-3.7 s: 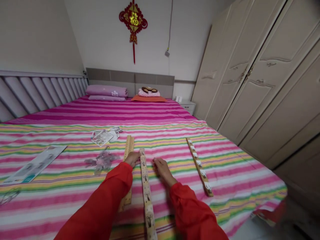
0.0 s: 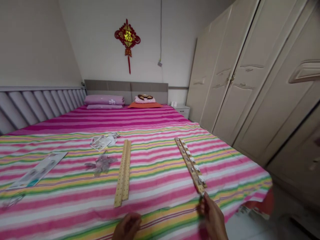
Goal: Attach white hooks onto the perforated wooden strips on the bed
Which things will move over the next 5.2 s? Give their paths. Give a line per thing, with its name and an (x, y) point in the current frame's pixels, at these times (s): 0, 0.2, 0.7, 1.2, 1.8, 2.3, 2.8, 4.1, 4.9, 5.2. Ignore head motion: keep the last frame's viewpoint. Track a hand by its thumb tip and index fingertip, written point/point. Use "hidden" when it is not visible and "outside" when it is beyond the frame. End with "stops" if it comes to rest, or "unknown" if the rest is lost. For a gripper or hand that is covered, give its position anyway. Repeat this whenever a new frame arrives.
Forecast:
perforated wooden strip: (127, 168) (127, 168) (126, 166) (127, 168) (136, 171) stops
clear adhesive hook: hidden hidden hidden hidden hidden hidden (106, 159) (123, 192) (135, 193) (136, 196)
right hand: (202, 192)/(203, 198) (181, 196)/(182, 204) (129, 189)/(128, 186) (127, 184)/(130, 174) (142, 178)/(140, 180) (143, 179)/(141, 184) (143, 179)/(142, 184) (134, 200)/(140, 199) (137, 189)/(140, 194) (138, 190)/(141, 194)

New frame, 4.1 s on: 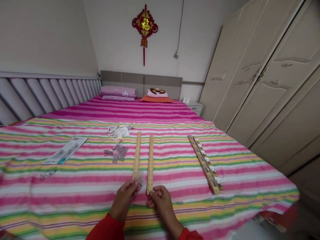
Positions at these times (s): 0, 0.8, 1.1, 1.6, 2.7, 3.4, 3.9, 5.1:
clear adhesive hook: (141, 181) (151, 183) (151, 186) (151, 185) (150, 185) (154, 183) (154, 184) (153, 186)
left hand: (141, 181)/(139, 181) (151, 185)/(150, 182) (149, 186)/(151, 184) (148, 185)/(150, 186) (149, 182)/(152, 184) (158, 171)/(153, 179) (154, 168)/(151, 180) (109, 166)/(108, 166)
right hand: (150, 190)/(155, 190) (154, 180)/(155, 185) (153, 181)/(155, 185) (153, 180)/(155, 184) (152, 182)/(156, 196) (157, 180)/(160, 193) (156, 183)/(159, 192) (159, 183)/(158, 191)

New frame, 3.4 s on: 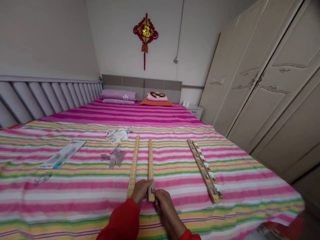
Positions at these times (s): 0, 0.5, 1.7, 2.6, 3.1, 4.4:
clear adhesive hook: hidden hidden (108, 167) (145, 189) (150, 178) (149, 178)
left hand: (156, 178)/(150, 186) (152, 174)/(149, 187) (105, 171)/(104, 171) (141, 187)/(139, 186) (149, 174)/(150, 174) (145, 174)/(147, 174)
right hand: (154, 188)/(157, 201) (153, 191)/(156, 200) (156, 191)/(155, 200) (154, 189)/(150, 188) (153, 179)/(154, 182) (153, 176)/(155, 182)

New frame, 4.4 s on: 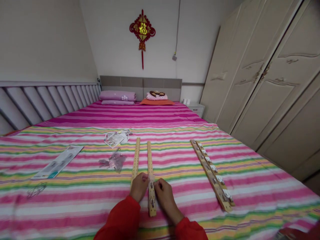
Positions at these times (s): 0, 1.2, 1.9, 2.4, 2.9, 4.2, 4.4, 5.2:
clear adhesive hook: hidden hidden hidden hidden hidden (112, 162) (118, 164) (150, 169)
left hand: (147, 179)/(148, 179) (153, 178)/(149, 180) (157, 172)/(152, 176) (156, 169)/(150, 177) (156, 169)/(150, 178) (115, 164)/(113, 163) (118, 167)/(116, 166) (149, 175)/(148, 171)
right hand: (155, 182)/(158, 188) (156, 183)/(158, 188) (155, 179)/(157, 188) (154, 182)/(156, 189) (155, 183)/(156, 189) (159, 182)/(159, 187) (159, 181)/(159, 187) (156, 175)/(155, 174)

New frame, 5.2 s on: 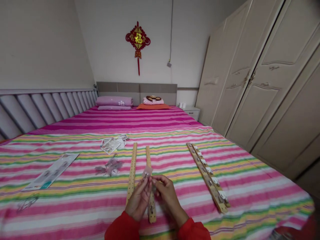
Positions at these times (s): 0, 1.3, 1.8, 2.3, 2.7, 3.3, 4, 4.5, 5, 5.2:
left hand: (146, 181)/(146, 176) (148, 173)/(147, 175) (147, 175)/(146, 176) unknown
right hand: (153, 180)/(152, 179) (154, 175)/(156, 180) (154, 176)/(155, 180) (153, 177)/(156, 180) (153, 178)/(155, 179) (152, 178)/(152, 171) (152, 179)/(153, 170) (155, 176)/(155, 172) stops

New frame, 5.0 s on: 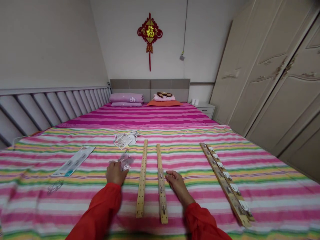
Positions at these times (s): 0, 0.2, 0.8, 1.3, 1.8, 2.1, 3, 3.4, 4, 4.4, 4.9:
clear adhesive hook: (120, 165) (120, 165) (125, 167) (140, 174) (157, 193) (162, 202) (160, 163) stops
left hand: (126, 168)/(120, 163) (126, 169)/(121, 166) (129, 169)/(129, 168) (135, 178)/(135, 177) (153, 196)/(154, 200) (157, 201)/(158, 202) (161, 161)/(158, 162) (160, 162)/(157, 162) (160, 163)/(157, 162) (159, 164)/(158, 160) (158, 164)/(161, 160)
right hand: (166, 174)/(166, 173) (166, 174)/(166, 173) (166, 175)/(167, 173) (168, 172)/(168, 172) (159, 179)/(155, 184) (162, 194)/(159, 196) (162, 163)/(164, 164) (162, 161)/(163, 162) (162, 162)/(163, 162) (162, 162)/(161, 158) (161, 162)/(158, 159)

